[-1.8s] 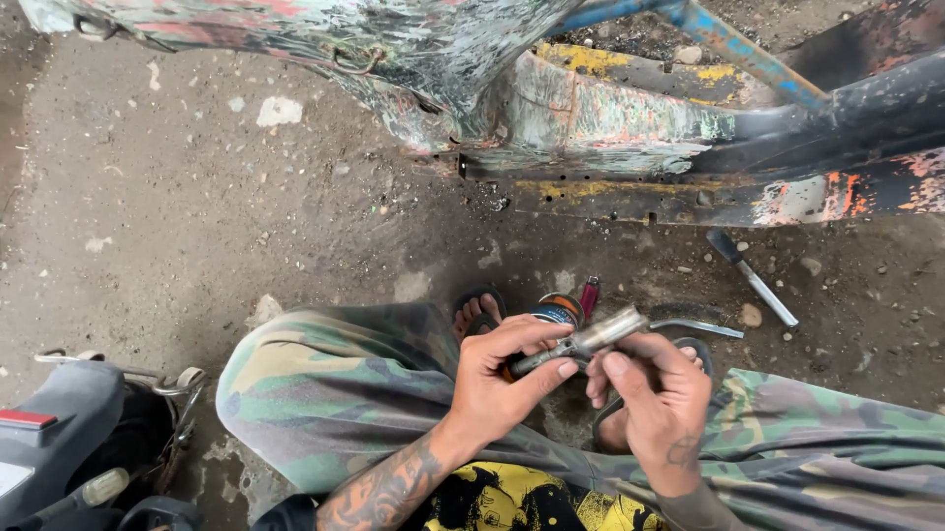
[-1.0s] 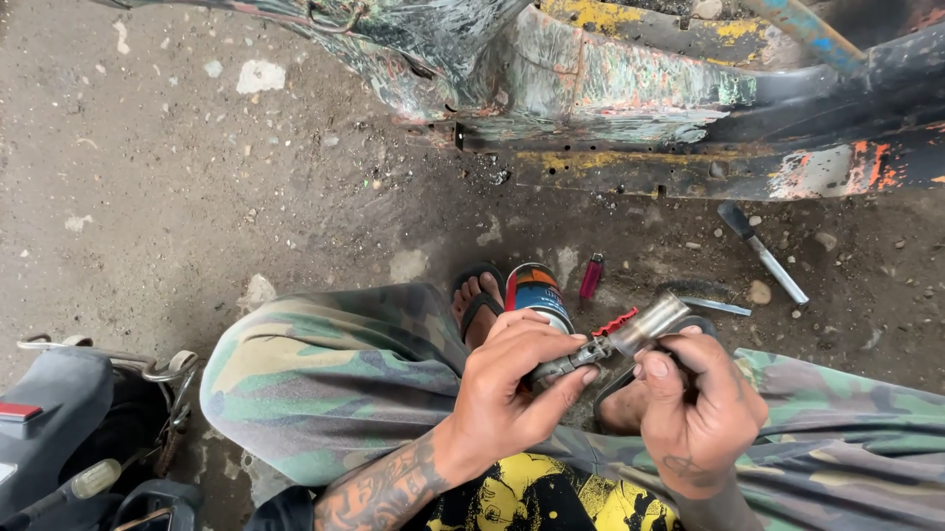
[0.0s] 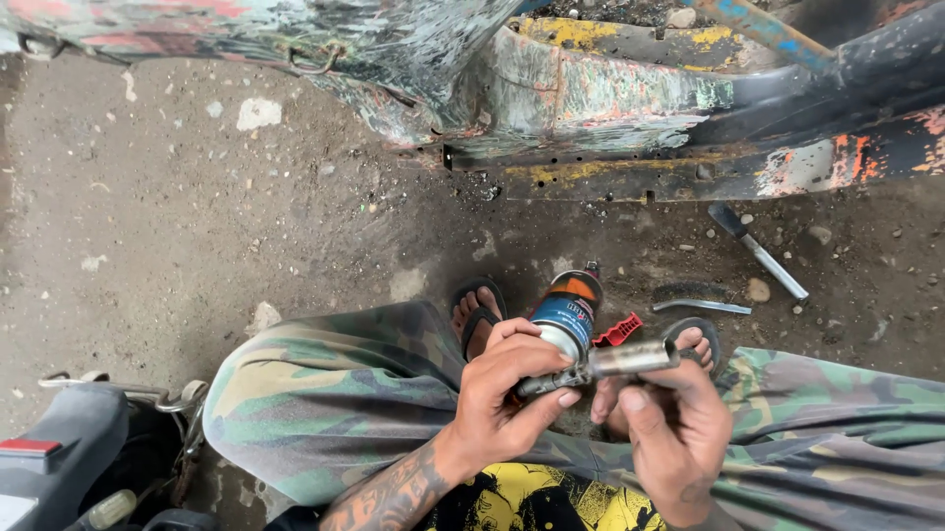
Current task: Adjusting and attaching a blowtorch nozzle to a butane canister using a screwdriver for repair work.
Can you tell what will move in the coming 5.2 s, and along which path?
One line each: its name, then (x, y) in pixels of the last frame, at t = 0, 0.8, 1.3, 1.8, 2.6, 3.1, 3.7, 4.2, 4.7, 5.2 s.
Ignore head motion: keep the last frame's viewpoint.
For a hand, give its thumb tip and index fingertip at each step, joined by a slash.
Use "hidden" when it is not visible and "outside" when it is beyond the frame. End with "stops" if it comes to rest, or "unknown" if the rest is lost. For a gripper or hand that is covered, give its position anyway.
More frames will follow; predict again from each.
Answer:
butane canister with torch head: (564, 316) (599, 320) (596, 326) (590, 324) (584, 315) (582, 314) (524, 294) (520, 313) stops
silver metal torch nozzle tube: (633, 358) (601, 380) (585, 388) (592, 383) (588, 397) (593, 413) (525, 302) (510, 283) (525, 294) (539, 300)
black and teal screwdriver: hidden (616, 352) (616, 352) (616, 352) (616, 352) (616, 352) (556, 345) (571, 332) (619, 406) (609, 403)
left hand: (575, 394)/(566, 366) (581, 404)/(568, 378) (571, 416)/(565, 373) (576, 407)/(568, 369) (567, 418)/(560, 380) (568, 428)/(558, 392) (507, 336)/(493, 309) (497, 315)/(488, 293) (511, 325)/(501, 301) (524, 331)/(514, 306)
right hand: (631, 396)/(622, 368) (603, 410)/(603, 390) (582, 425)/(591, 398) (591, 417)/(601, 391) (592, 429)/(579, 399) (598, 438)/(580, 424) (574, 339)/(578, 328) (579, 350)/(582, 349) (638, 428)/(602, 402) (630, 420)/(583, 408)

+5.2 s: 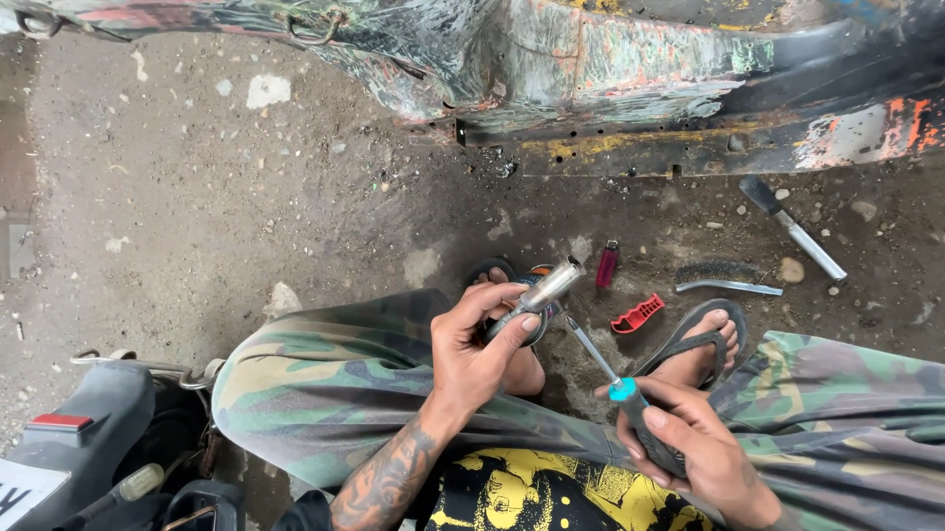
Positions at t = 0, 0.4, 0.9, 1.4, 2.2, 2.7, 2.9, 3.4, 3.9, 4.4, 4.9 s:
butane canister with torch head: (529, 304) (520, 282) (519, 285) (527, 289) (526, 288) (536, 287) (555, 294) (570, 313) (530, 316) (523, 321) (530, 306)
silver metal torch nozzle tube: (551, 286) (549, 291) (548, 284) (560, 290) (559, 288) (560, 308) (563, 343) (582, 375) (582, 351) (645, 336) (707, 322)
black and teal screwdriver: (625, 392) (624, 396) (636, 379) (630, 379) (628, 371) (626, 349) (614, 332) (596, 341) hidden hidden hidden
left hand: (535, 318)/(524, 292) (534, 324)/(519, 292) (536, 319)/(521, 291) (544, 323)/(530, 296) (542, 322)/(528, 295) (543, 340)/(532, 308) (541, 371)/(536, 336) (556, 396)/(548, 359) (564, 368)/(561, 337) (569, 363)/(560, 333) (570, 364)/(560, 335)
right hand: (647, 411)/(597, 397) (649, 409)/(597, 414) (634, 400)/(658, 364) (632, 402)/(646, 378) (618, 387)/(629, 357) (607, 360)/(618, 347) (605, 339)/(607, 334) (606, 339)/(610, 333) (599, 385)/(571, 352) (630, 367)/(616, 306) (707, 324)/(695, 280)

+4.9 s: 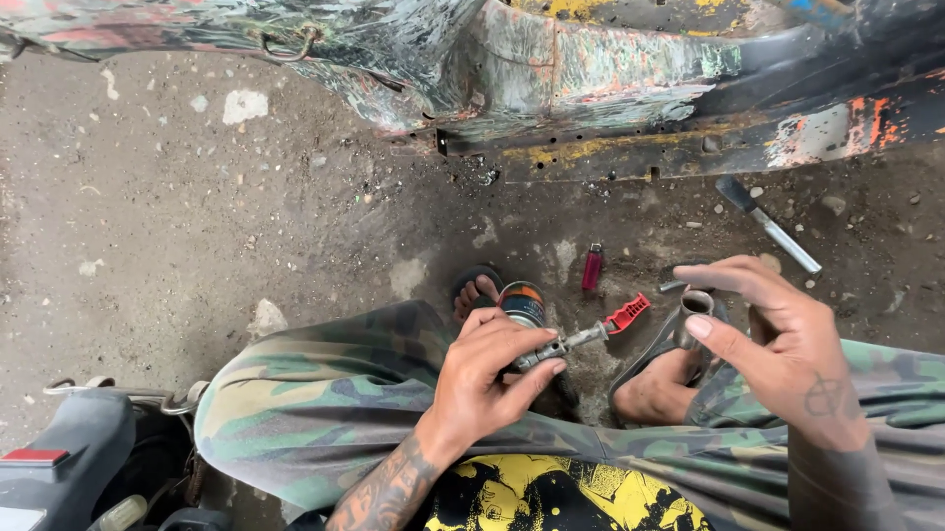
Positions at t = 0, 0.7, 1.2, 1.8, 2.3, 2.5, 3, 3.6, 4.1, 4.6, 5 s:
silver metal torch nozzle tube: (694, 317) (703, 349) (678, 355) (667, 368) (629, 376) (620, 378) (615, 383) (623, 389) (618, 390) stops
left hand: (564, 366)/(552, 337) (570, 384)/(562, 358) (569, 388)/(562, 363) (569, 390)/(564, 363) (577, 389)/(568, 362) (584, 396)/(573, 360) stops
right hand: (694, 320)/(681, 277) (728, 362)/(726, 322) (714, 359)/(695, 327) (694, 386)/(692, 347) (650, 392)/(651, 358) (640, 392)/(645, 365) (633, 396)/(635, 363) (640, 407)/(649, 360) (635, 409)/(644, 362) (631, 414)/(640, 369) (630, 411)/(640, 368)

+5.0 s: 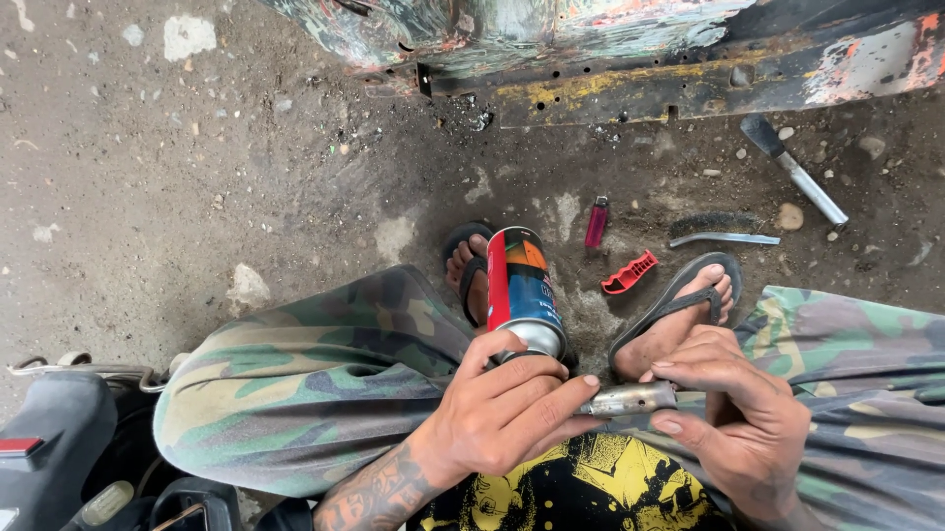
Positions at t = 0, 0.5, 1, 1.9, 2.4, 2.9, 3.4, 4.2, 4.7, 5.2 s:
butane canister with torch head: (523, 289) (526, 291) (558, 302) (578, 301) (574, 305) (558, 297) (458, 269) (475, 325) (466, 332) (456, 304)
silver metal torch nozzle tube: (633, 398) (630, 394) (621, 395) (631, 399) (629, 398) (623, 384) (475, 323) (589, 417) (578, 420) (538, 369)
red plastic tool handle: (629, 273) (629, 273) (629, 273) (629, 273) (629, 273) (629, 273) (620, 279) (614, 286) (608, 292) (608, 292)
left hand: (605, 416)/(590, 380) (604, 413)/(589, 376) (597, 417)/(585, 373) (604, 418)/(597, 375) (606, 418)/(591, 381) (589, 403)/(577, 369) (467, 357)/(442, 331) (553, 438)/(540, 405) (544, 442)/(532, 406) (510, 397)/(497, 364)
right hand: (650, 422)/(662, 371) (646, 415)/(660, 366) (654, 428)/(657, 368) (663, 423)/(666, 376) (663, 422)/(665, 376) (695, 384)/(680, 333) (622, 265)/(629, 268) (601, 259)/(616, 266) (647, 232)/(659, 250) (653, 225)/(655, 221)

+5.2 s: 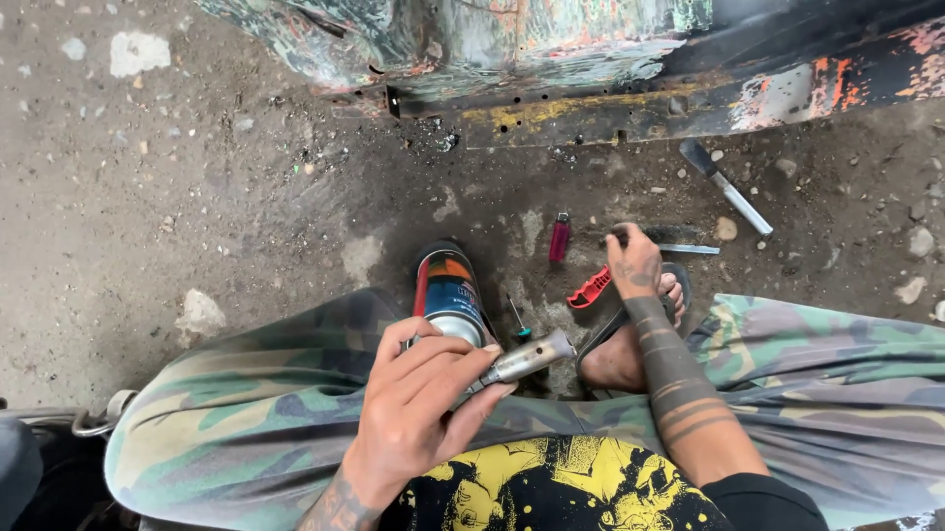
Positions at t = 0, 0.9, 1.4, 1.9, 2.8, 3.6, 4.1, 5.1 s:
butane canister with torch head: (450, 299) (459, 307) (464, 320) (463, 326) (467, 327) (458, 323) stops
silver metal torch nozzle tube: (533, 357) (574, 388) (580, 397) (564, 404) (573, 404) (555, 398) (558, 389) (557, 383)
left hand: (508, 386)/(493, 356) (544, 409)/(532, 381) (551, 418)/(539, 386) (555, 421)/(542, 388) (553, 423)/(541, 389) (549, 416)/(535, 384) (553, 404)/(538, 377) (546, 404)/(535, 372)
right hand: (612, 235)/(613, 232) (628, 209)/(632, 205) (640, 409)/(604, 385) (614, 409)/(579, 383) (602, 414)/(573, 376) (568, 406)/(599, 378) (564, 383)/(600, 370) (565, 396)/(594, 359)

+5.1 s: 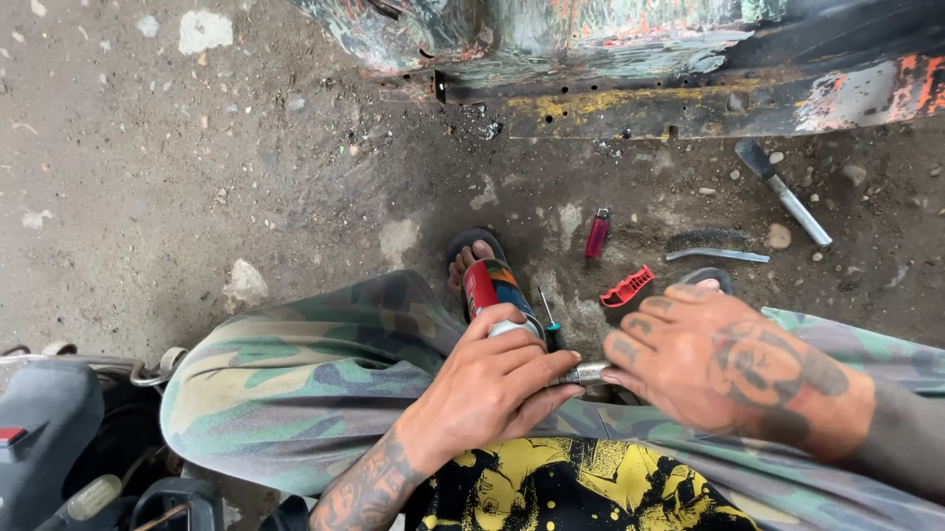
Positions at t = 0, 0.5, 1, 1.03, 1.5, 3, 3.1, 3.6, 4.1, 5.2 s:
butane canister with torch head: (498, 298) (531, 309) (549, 319) (548, 319) (525, 320) (525, 316) (524, 316) (529, 314) (516, 309) (525, 312)
silver metal torch nozzle tube: (594, 373) (588, 358) (593, 374) (593, 374) (602, 384) (630, 398) (631, 397) (635, 402) (628, 387) (638, 402)
black and teal screwdriver: (554, 329) (554, 329) (573, 329) (573, 329) (710, 245) (823, 335) (800, 338) (853, 352) (850, 327) (850, 361)
left hand: (582, 392)/(573, 359) (562, 380)/(556, 345) (567, 399)/(557, 361) (567, 399)/(558, 362) (571, 404)/(566, 370) (598, 411)/(596, 379) (598, 410)/(597, 378) (602, 419)/(602, 383) (599, 406)/(593, 373) (606, 416)/(605, 384)
right hand: (600, 387)/(632, 353) (591, 351)/(593, 334) (558, 351)/(566, 336) (562, 354)/(568, 332) (720, 266)/(704, 258) (908, 370)/(798, 298) (920, 373)/(770, 307) (904, 396)/(844, 331) (823, 331)/(828, 289) (860, 343)/(839, 333)

